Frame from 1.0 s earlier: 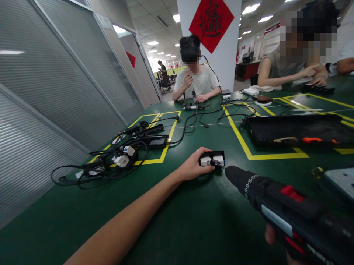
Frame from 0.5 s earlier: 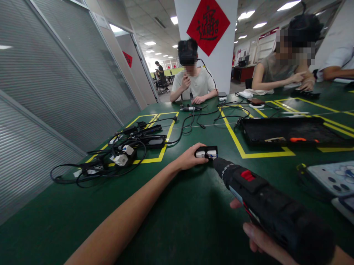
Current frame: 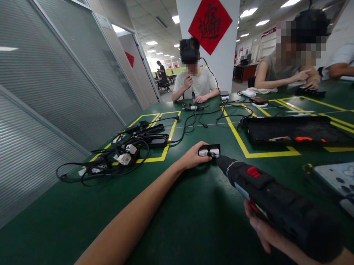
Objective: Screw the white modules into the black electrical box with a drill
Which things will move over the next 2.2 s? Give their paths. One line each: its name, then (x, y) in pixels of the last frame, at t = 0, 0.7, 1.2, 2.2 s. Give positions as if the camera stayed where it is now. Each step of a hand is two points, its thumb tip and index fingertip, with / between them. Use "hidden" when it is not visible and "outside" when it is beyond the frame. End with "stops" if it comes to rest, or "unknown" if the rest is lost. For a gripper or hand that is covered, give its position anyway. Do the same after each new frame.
right hand: (250, 216)/(241, 194) (248, 212)/(241, 204) (248, 213)/(246, 209) (250, 232)/(240, 208)

